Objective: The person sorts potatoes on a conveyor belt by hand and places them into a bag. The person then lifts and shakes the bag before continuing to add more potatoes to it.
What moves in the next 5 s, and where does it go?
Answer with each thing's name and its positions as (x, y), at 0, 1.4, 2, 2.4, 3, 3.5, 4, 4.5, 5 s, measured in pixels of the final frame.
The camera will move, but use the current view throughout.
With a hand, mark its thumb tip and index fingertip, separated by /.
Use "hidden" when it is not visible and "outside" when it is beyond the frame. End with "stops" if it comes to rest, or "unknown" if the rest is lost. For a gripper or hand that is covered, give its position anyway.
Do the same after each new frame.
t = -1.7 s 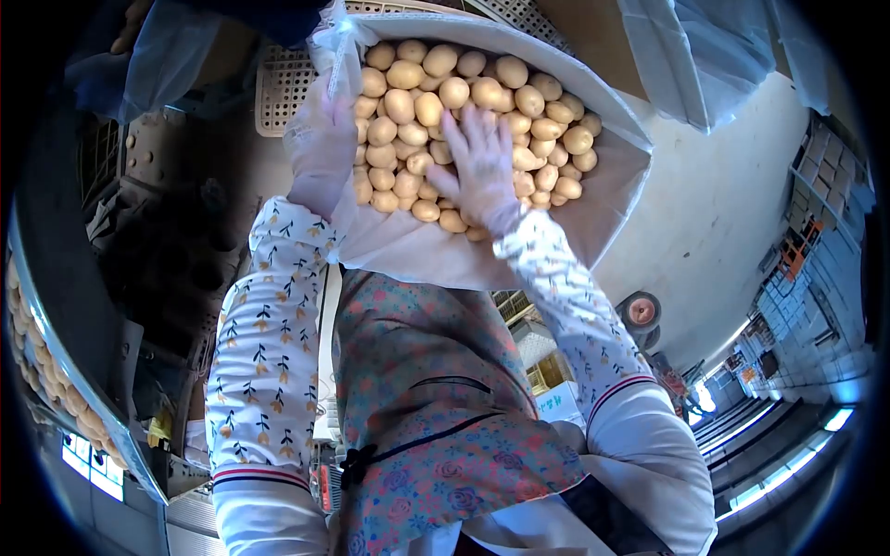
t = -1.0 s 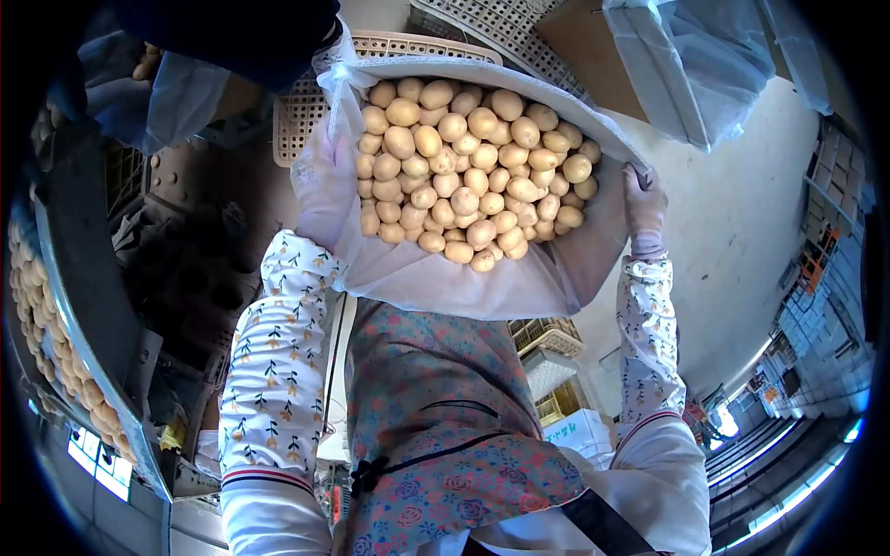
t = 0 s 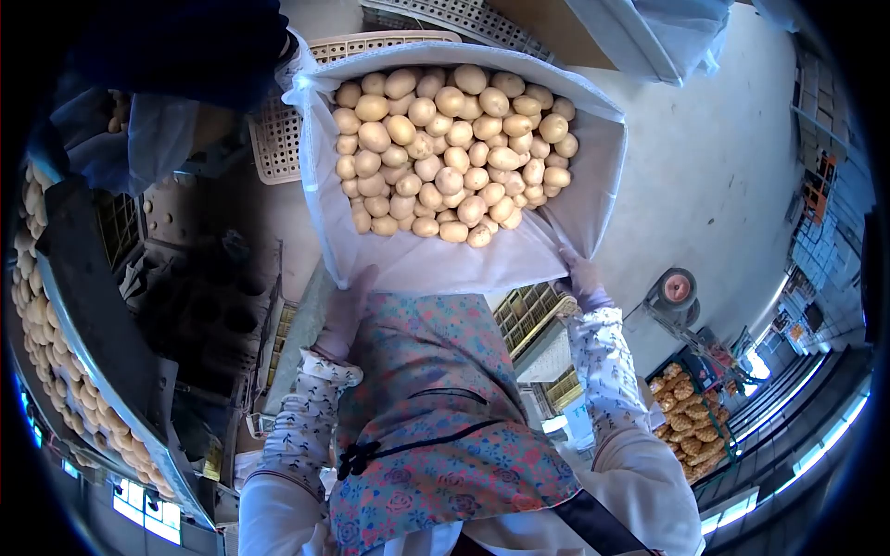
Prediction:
bag-lined cardboard box of potatoes: (456, 161) (471, 182) (490, 190) (486, 181) (488, 215) (474, 176) (475, 173) (468, 176) (465, 172)
left hand: (370, 271)/(369, 279) (352, 276)/(363, 284) (370, 92)/(337, 89) (347, 101)/(326, 99) (351, 193)/(340, 180) (338, 78)/(309, 82) stops
right hand: (560, 251)/(553, 256) (544, 283)/(537, 287) (602, 164)/(612, 164) (607, 149)/(611, 152) (610, 220)/(611, 218) (600, 124)/(610, 131) (600, 124)/(609, 133) (563, 166)/(595, 136) (512, 121)/(524, 96)

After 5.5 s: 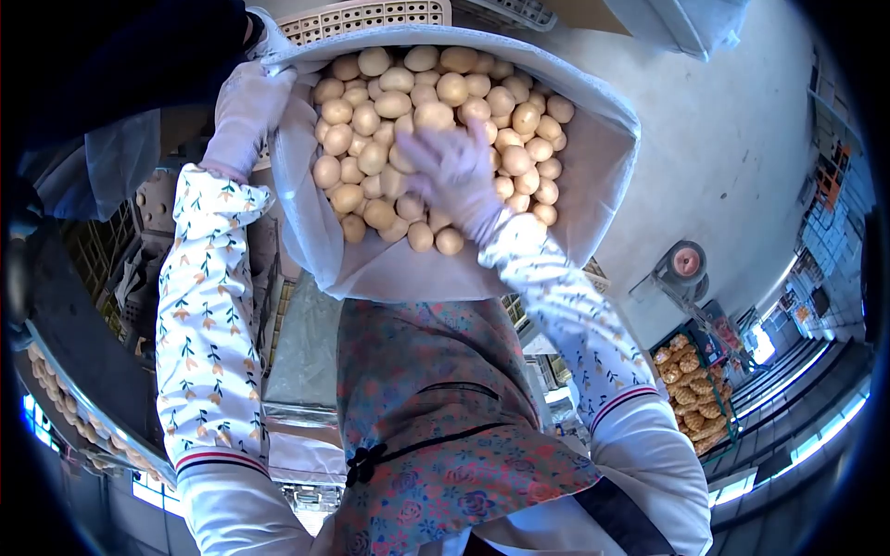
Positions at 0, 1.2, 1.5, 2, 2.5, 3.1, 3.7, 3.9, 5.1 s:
bag-lined cardboard box of potatoes: (445, 156) (454, 112) (446, 130) (443, 131) (445, 135) (446, 163) (435, 156) (446, 123) (439, 148)
left hand: (292, 73)/(272, 78) (328, 245)/(343, 259) (337, 255)/(351, 266) (301, 190)/(270, 175) (286, 46)/(258, 55) (308, 183)/(265, 189) (317, 261)/(305, 284) (274, 213)/(285, 252) (285, 98)/(258, 110)
right hand: (411, 183)/(402, 136) (566, 238)/(547, 239) (555, 245)/(538, 246) (570, 248)/(578, 259) (609, 107)/(610, 85) (604, 139)/(634, 116) (542, 254)/(530, 265) (594, 233)/(575, 252) (371, 114)/(378, 70)

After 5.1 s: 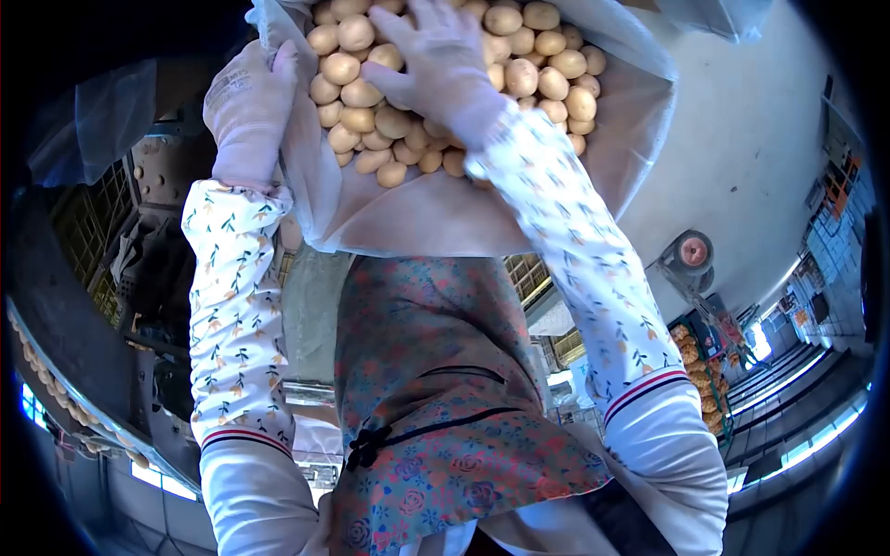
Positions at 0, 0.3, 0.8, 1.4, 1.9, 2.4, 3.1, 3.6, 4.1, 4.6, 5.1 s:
large round speckled potato: hidden hidden hidden hidden hidden hidden (475, 209) (514, 241) (510, 265) (535, 255) (633, 290)
left hand: (292, 44)/(262, 59) (285, 45)/(268, 51) (285, 46)/(268, 58) (289, 45)/(271, 52) (286, 43)/(270, 52) (290, 41)/(272, 49) (284, 41)/(268, 45) (282, 40)/(260, 46) (525, 294)/(524, 230) (543, 302)/(532, 228) (459, 240)/(470, 206)
right hand: (390, 60)/(400, 13) (483, 139)/(482, 111) (435, 135)/(413, 88) (387, 103)/(388, 59) (361, 155)/(350, 129) (350, 153)/(335, 132) (495, 252)/(459, 161) (534, 278)/(500, 190) (526, 255)/(510, 246) (594, 229)/(560, 193) (644, 282)/(640, 265)

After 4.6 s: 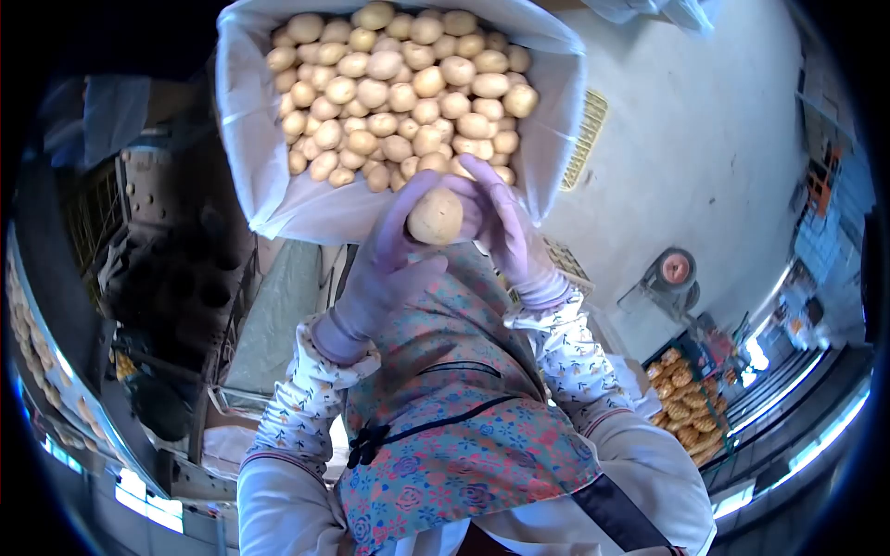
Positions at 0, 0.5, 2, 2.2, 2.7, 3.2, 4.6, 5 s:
large round speckled potato: (435, 217) (575, 271) hidden hidden hidden hidden hidden hidden
left hand: (443, 259)/(426, 187) (394, 235)/(405, 203) (246, 79)/(236, 81) stops
right hand: (496, 188)/(465, 164) (587, 262)/(580, 245) (408, 169)/(470, 137) (353, 173)/(417, 136) (327, 81)/(347, 54) (439, 210)/(446, 189) (436, 70)/(462, 50) (429, 133)/(418, 93)

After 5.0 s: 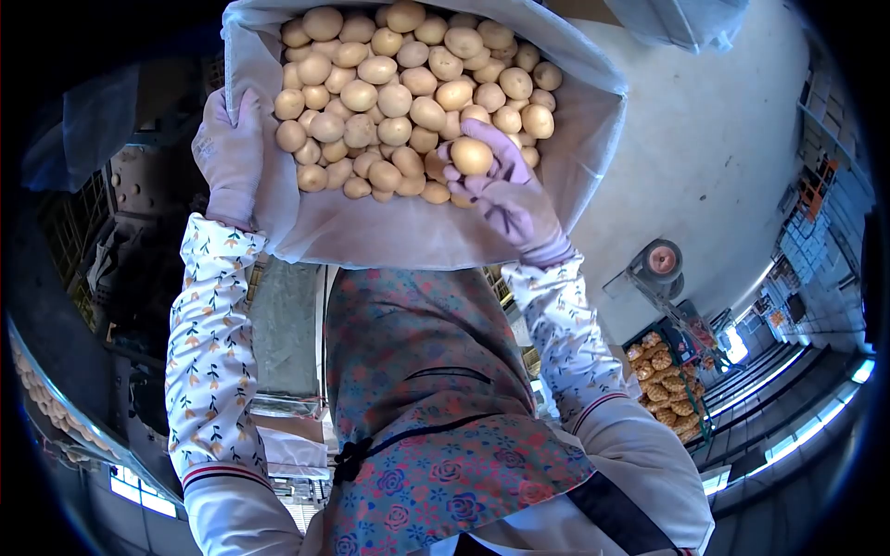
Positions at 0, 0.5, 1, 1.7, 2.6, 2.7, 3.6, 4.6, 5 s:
bag-lined cardboard box of potatoes: (423, 120) (422, 120) (423, 119) (422, 120) (421, 90) (433, 62) (425, 103) (410, 103) (409, 104)
small yellow potato: (471, 156) (484, 184) (514, 192) (514, 192) hidden hidden hidden hidden hidden
left hand: (254, 91)/(238, 91) (254, 92)/(237, 93) (253, 91)/(237, 93) (252, 92)/(236, 94) (246, 169)/(256, 180) (243, 174)/(265, 169) (240, 202)/(222, 186) outside outside
right hand: (477, 181)/(463, 127) (488, 185)/(481, 169) (581, 187)/(608, 170) (563, 190)/(571, 194) (588, 206)/(569, 224) (590, 194)/(569, 211) (575, 199)/(586, 188) (612, 73)/(633, 68) (596, 53)/(611, 51)

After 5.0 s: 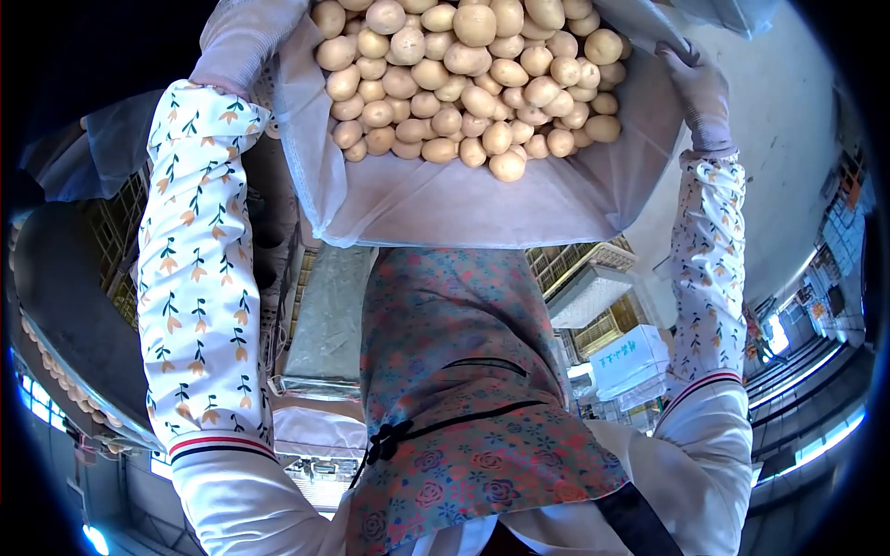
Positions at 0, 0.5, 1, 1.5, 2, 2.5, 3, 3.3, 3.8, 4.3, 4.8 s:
bag-lined cardboard box of potatoes: (470, 92) (473, 89) (469, 127) (468, 119) (466, 123) (473, 120) (473, 120) (474, 119) (469, 119) (469, 120) (474, 128)
oval tan potato: hidden hidden hidden hidden hidden hidden hidden hidden (542, 136) (494, 135) (494, 135)
left hand: outside (310, 6)/outside (300, 47)/(275, 59) (293, 22)/(264, 34) (292, 25)/(255, 37) (286, 24)/(257, 31) (287, 21)/(263, 28) (285, 21)/(261, 27) (288, 18)/(265, 23) (284, 18)/(260, 23) (329, 52)/(273, 47)
right hand: (659, 43)/(672, 40) (652, 68)/(661, 70) (659, 74)/(659, 83) (654, 60)/(661, 74) (654, 65)/(660, 76) (478, 65)/(467, 38) (487, 85)/(484, 61) (471, 69)/(467, 37) (539, 133)/(515, 113) (437, 214)/(420, 195) (563, 229)/(572, 198)

